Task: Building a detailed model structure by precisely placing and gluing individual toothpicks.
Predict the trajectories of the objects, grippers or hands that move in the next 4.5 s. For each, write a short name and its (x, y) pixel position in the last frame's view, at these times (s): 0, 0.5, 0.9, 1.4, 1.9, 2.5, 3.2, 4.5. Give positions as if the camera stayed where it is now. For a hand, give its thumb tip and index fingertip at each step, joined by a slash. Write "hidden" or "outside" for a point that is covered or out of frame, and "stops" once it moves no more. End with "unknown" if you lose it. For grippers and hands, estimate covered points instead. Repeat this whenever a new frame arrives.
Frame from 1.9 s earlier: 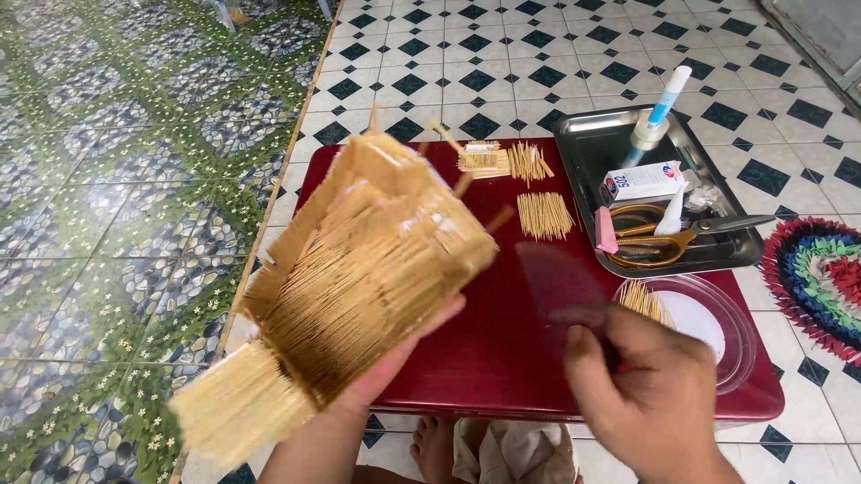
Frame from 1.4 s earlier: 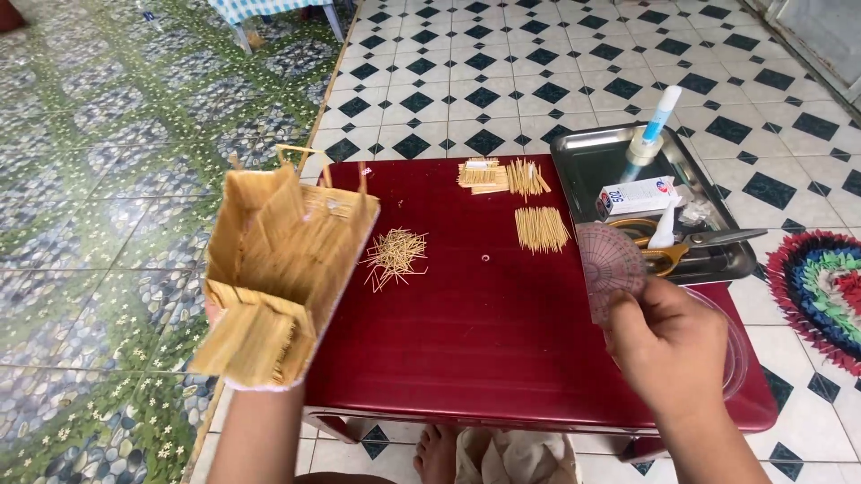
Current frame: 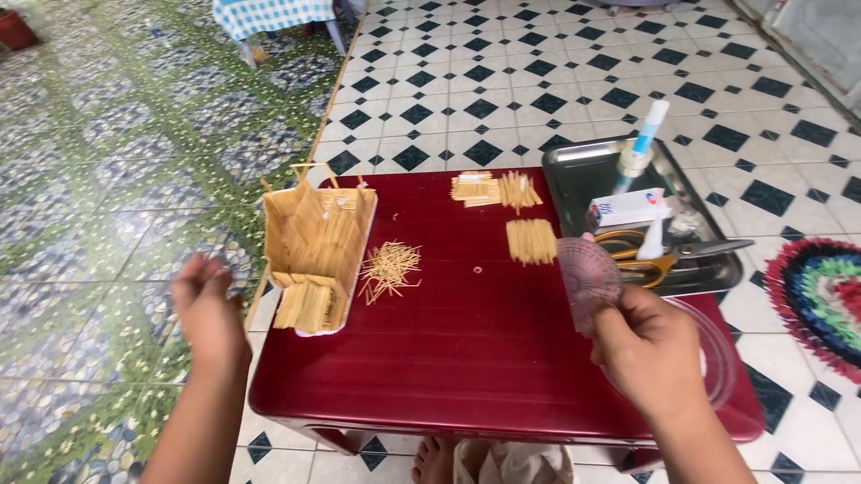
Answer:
translucent purple protractor: (588, 280) (506, 309) (457, 336) (477, 338) (491, 337) stops
left hand: (230, 278)/(211, 258) (407, 302)/(421, 277) (457, 335)/(470, 334) (499, 349)/(502, 345) (513, 354)/(520, 353) stops
right hand: (600, 310)/(589, 333) (521, 334)/(523, 332) (487, 376)/(484, 368) (516, 372)/(516, 387) stops

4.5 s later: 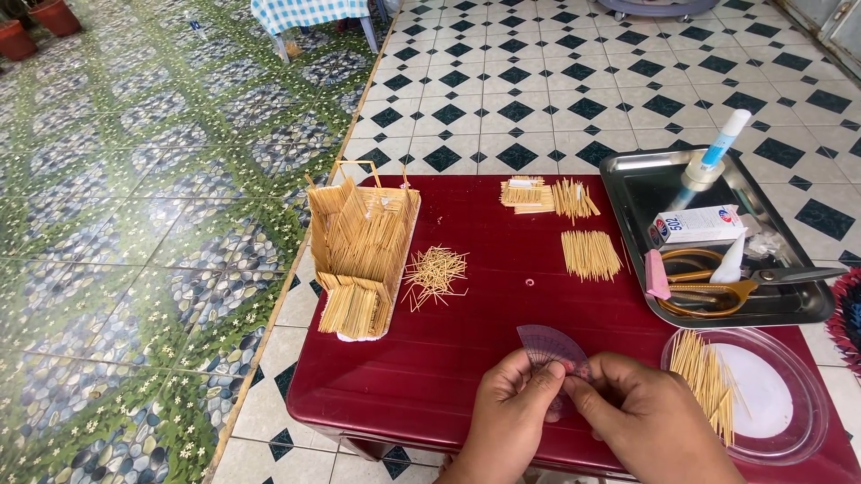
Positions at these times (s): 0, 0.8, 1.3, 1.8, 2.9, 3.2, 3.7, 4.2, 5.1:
translucent purple protractor: (553, 351) (555, 346) (649, 329) (652, 318) (631, 337) stops
left hand: (560, 366)/(569, 370) (558, 363)/(566, 363) (546, 361)/(547, 338) (552, 358)/(557, 344) (554, 366)/(549, 319) (560, 428)/(540, 313) (558, 412)/(525, 303) (588, 418)/(543, 312) (594, 423)/(546, 313)
right hand: (570, 385)/(568, 403) (572, 379)/(571, 390) (640, 349)/(648, 336) (619, 340)/(632, 329) (593, 370)/(586, 327) (576, 398)/(566, 316) (569, 391)/(581, 310) (551, 402)/(555, 318) (545, 406)/(566, 313)

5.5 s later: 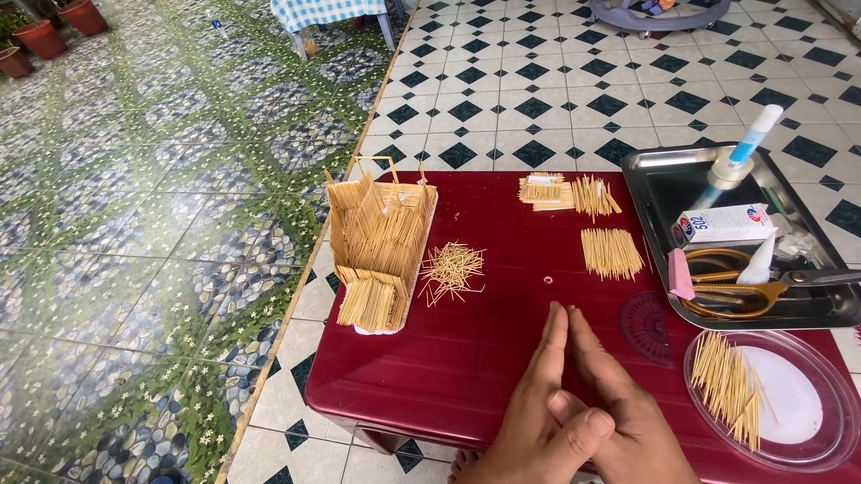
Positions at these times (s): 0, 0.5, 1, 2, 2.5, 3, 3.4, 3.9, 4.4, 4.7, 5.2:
left hand: (609, 411)/(559, 304) (608, 414)/(563, 305) (607, 413)/(560, 306) (603, 405)/(564, 306) (601, 401)/(564, 306) (598, 398)/(567, 307) (551, 363)/(538, 305) (514, 332)/(524, 312) (518, 334)/(532, 319) (519, 332)/(535, 320) (525, 335)/(544, 326)
right hand: (553, 398)/(574, 307) (553, 402)/(574, 308) (551, 403)/(575, 307) (555, 400)/(577, 305) (555, 397)/(575, 307) (565, 389)/(583, 305) (580, 378)/(574, 329) (731, 379)/(769, 403) (728, 403)/(762, 441) (741, 400)/(766, 437) (749, 396)/(767, 426)

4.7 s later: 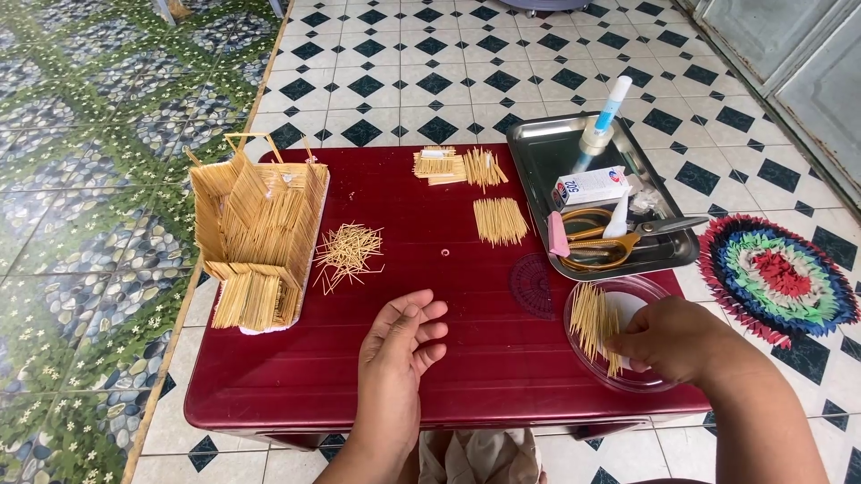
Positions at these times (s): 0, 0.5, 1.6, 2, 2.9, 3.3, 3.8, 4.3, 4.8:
pink nail file: (557, 234) (557, 234) (557, 234) (557, 234) (557, 234) (557, 234) (555, 234) (572, 245) (567, 250)
single toothpick: hidden hidden hidden hidden (478, 347) (453, 327) (461, 331) stops
left hand: (412, 309)/(428, 295) (418, 311)/(438, 300) (422, 313)/(445, 302) (423, 314)/(446, 302) (469, 330)/(476, 339) (458, 323)/(455, 309) (471, 333)/(472, 318) stops
right hand: (609, 341)/(627, 369) (614, 336)/(628, 359) (606, 330)/(622, 348) (617, 325)/(622, 346) (516, 377)/(514, 384) (604, 313)/(609, 324) (541, 238)/(564, 238) (578, 262)/(589, 238) (577, 272)/(572, 264)

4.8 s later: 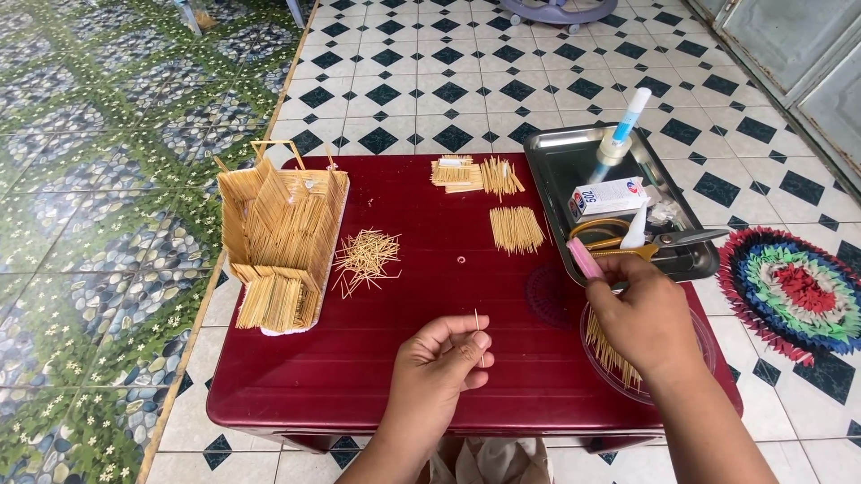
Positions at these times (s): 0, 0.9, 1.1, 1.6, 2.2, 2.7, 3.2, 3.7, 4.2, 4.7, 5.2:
pink nail file: (585, 261) (509, 308) (509, 313) (506, 319) (500, 325) (503, 333) (515, 312) (506, 326) (504, 320) (508, 324) (514, 321)
single toothpick: (479, 336) (484, 335) (480, 336) (482, 342) (482, 345) (484, 344) (482, 339) (479, 338) (479, 338) (473, 332) (462, 324)
left hand: (483, 338)/(487, 320) (487, 344)/(491, 334) (484, 341)/(490, 333) (485, 343)/(490, 335) (489, 348)/(492, 342) (491, 349)/(488, 344) (488, 346)/(488, 339) (484, 341)/(486, 338) (483, 337)/(488, 334) (475, 329)/(479, 336) (470, 325)/(473, 331)
right hand: (596, 283)/(591, 274) (522, 334)/(514, 296) (522, 342)/(510, 304) (524, 341)/(508, 309) (515, 342)/(503, 312) (517, 351)/(500, 319) (528, 334)/(516, 307) (521, 343)/(505, 315) (521, 337)/(509, 311) (523, 345)/(506, 316) (534, 347)/(513, 317)

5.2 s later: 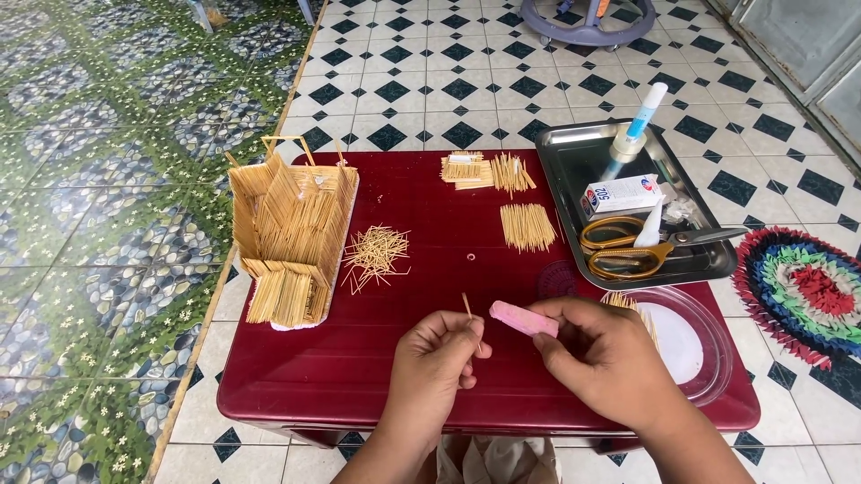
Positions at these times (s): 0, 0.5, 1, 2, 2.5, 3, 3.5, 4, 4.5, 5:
pink nail file: (525, 319) (526, 308) (530, 302) (563, 322) (541, 364) stops
single toothpick: (472, 321) (498, 333) (496, 333) (494, 334) (502, 343) stops
left hand: (480, 323)/(483, 329) (500, 343)/(507, 341) (495, 342)/(507, 338) (502, 344)/(502, 345) (509, 346)/(510, 351) (507, 347)/(510, 354) (510, 352)/(512, 359) (510, 347)/(511, 357) stops
right hand: (545, 345)/(524, 315) (540, 332)/(529, 301) (542, 326)/(532, 299) (564, 338)/(547, 328) (507, 387)/(496, 307) (510, 394)/(500, 315) stops

